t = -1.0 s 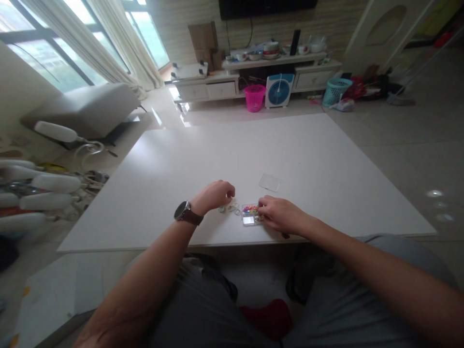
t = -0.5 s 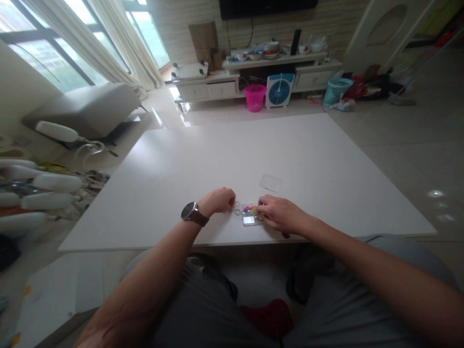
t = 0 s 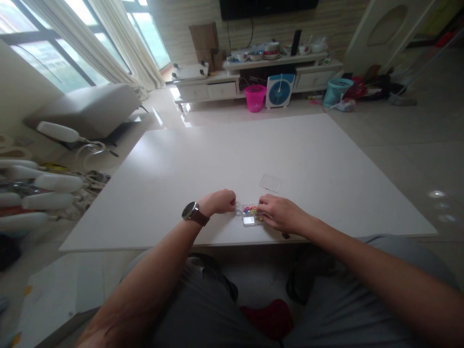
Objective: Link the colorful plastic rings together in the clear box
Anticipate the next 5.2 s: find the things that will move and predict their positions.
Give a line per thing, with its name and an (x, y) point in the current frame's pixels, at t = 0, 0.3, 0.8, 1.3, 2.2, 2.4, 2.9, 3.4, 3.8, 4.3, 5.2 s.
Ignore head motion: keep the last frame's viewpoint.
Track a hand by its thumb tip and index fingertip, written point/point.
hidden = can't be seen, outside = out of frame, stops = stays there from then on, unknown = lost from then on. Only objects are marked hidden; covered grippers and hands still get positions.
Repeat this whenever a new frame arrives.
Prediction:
small ring: (242, 205) (245, 204) (255, 206) hidden hidden hidden hidden hidden hidden hidden hidden
left hand: (231, 208)/(231, 210) (244, 204)/(245, 205) (254, 208)/(254, 207) (249, 202)/(251, 203) (247, 201)/(249, 203) (247, 201)/(249, 203) (246, 201)/(249, 203) (236, 194)/(239, 197) (221, 205)/(223, 206) (219, 211)/(221, 211) (256, 216)/(255, 217)
right hand: (262, 216)/(260, 216) (258, 211)/(260, 212) (257, 208)/(259, 211) (258, 214)/(263, 217) (266, 216)/(264, 217) (267, 213)/(267, 215) (267, 215)/(265, 216) (268, 218)/(266, 222) (268, 214)/(265, 216) (267, 209)/(267, 212) (266, 205)/(267, 207)

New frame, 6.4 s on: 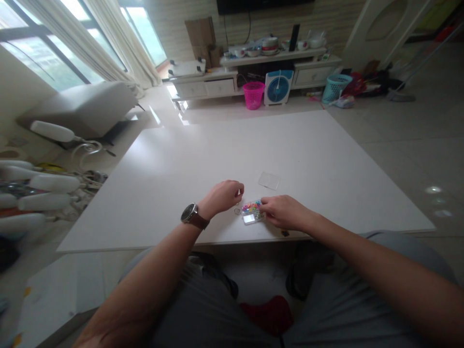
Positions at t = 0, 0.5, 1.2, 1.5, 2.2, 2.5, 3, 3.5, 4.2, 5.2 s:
small ring: (237, 211) (237, 211) (237, 211) (237, 211) (239, 209) (254, 205) (256, 206) hidden hidden hidden
left hand: (237, 196)/(241, 198) (235, 193)/(237, 196) (223, 197)/(225, 199) (228, 205)/(231, 206) (238, 207)/(239, 210) (255, 207)/(253, 206) (257, 207)/(255, 206) (251, 204)/(255, 203) (245, 201)/(250, 200) (218, 197)/(220, 196)
right hand: (266, 214)/(266, 216) (267, 210)/(266, 211) (267, 212)/(268, 214) (266, 213)/(268, 214) (265, 209)/(265, 210) (256, 206)/(257, 209) (256, 208)/(260, 211) (263, 211)/(263, 215) (265, 211)/(263, 213) (261, 220)/(254, 204)

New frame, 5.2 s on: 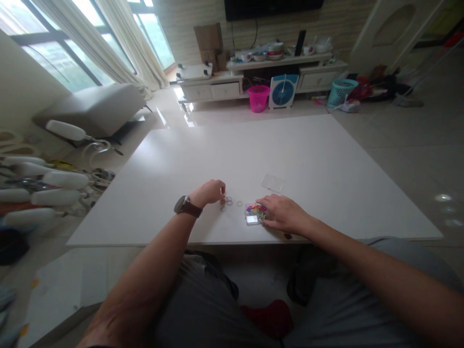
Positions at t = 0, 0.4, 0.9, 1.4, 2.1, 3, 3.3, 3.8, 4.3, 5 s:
small ring: (223, 205) (223, 203) (223, 204) (222, 204) (222, 204) (244, 209) (251, 215) hidden hidden hidden
left hand: (222, 198)/(223, 196) (220, 202)/(224, 200) (220, 203)/(222, 203) (222, 204)/(220, 202) (221, 205)/(223, 204) (243, 208)/(245, 209) (248, 215)/(252, 216) stops

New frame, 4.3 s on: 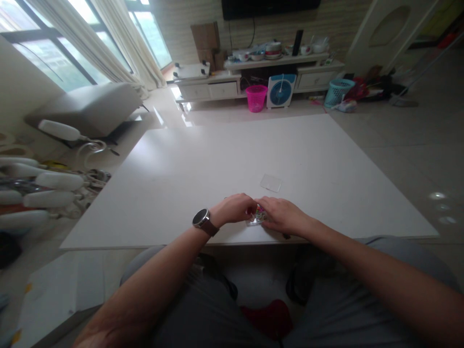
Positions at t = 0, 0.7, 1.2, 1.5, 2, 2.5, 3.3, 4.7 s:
small ring: hidden hidden hidden hidden (222, 209) (223, 208) (237, 215) (237, 215)
small ring: hidden hidden hidden hidden hidden hidden (224, 211) (233, 227)
left hand: (249, 215)/(252, 218) (249, 215)/(252, 218) (251, 217)/(254, 220) (242, 207)/(244, 210) (221, 207)/(225, 201) (220, 210)/(222, 208) (223, 210)/(223, 212) (221, 207)/(224, 207)
right hand: (264, 221)/(255, 206) (263, 221)/(255, 206) (263, 221)/(255, 205) (264, 221)/(255, 205) (262, 226)/(251, 219) stops

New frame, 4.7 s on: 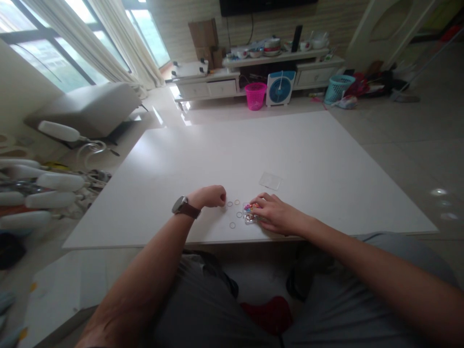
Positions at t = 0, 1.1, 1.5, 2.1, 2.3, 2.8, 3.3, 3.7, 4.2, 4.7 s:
small ring: (239, 215) (238, 215) (239, 215) (248, 212) hidden hidden hidden hidden hidden hidden
left hand: (221, 205)/(223, 206) (234, 213)/(234, 213) (238, 214)/(240, 213) (247, 213)/(245, 214) (246, 211)/(247, 213) (225, 196)/(228, 197) (230, 203)/(235, 203) (231, 202)/(234, 204) (232, 201)/(231, 203) (229, 200)/(231, 201)

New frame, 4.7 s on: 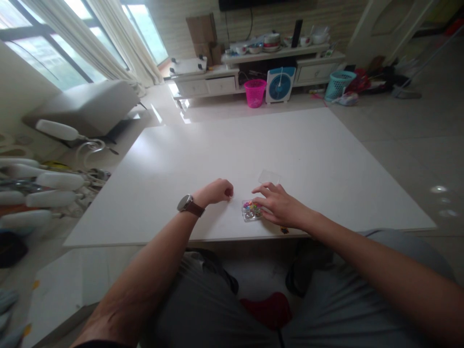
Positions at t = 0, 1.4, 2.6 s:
left hand: (228, 198)/(230, 198) (247, 209)/(252, 214) (253, 219)/(260, 199)
right hand: (262, 211)/(253, 206) (264, 207)/(258, 203) (271, 189)/(272, 174)

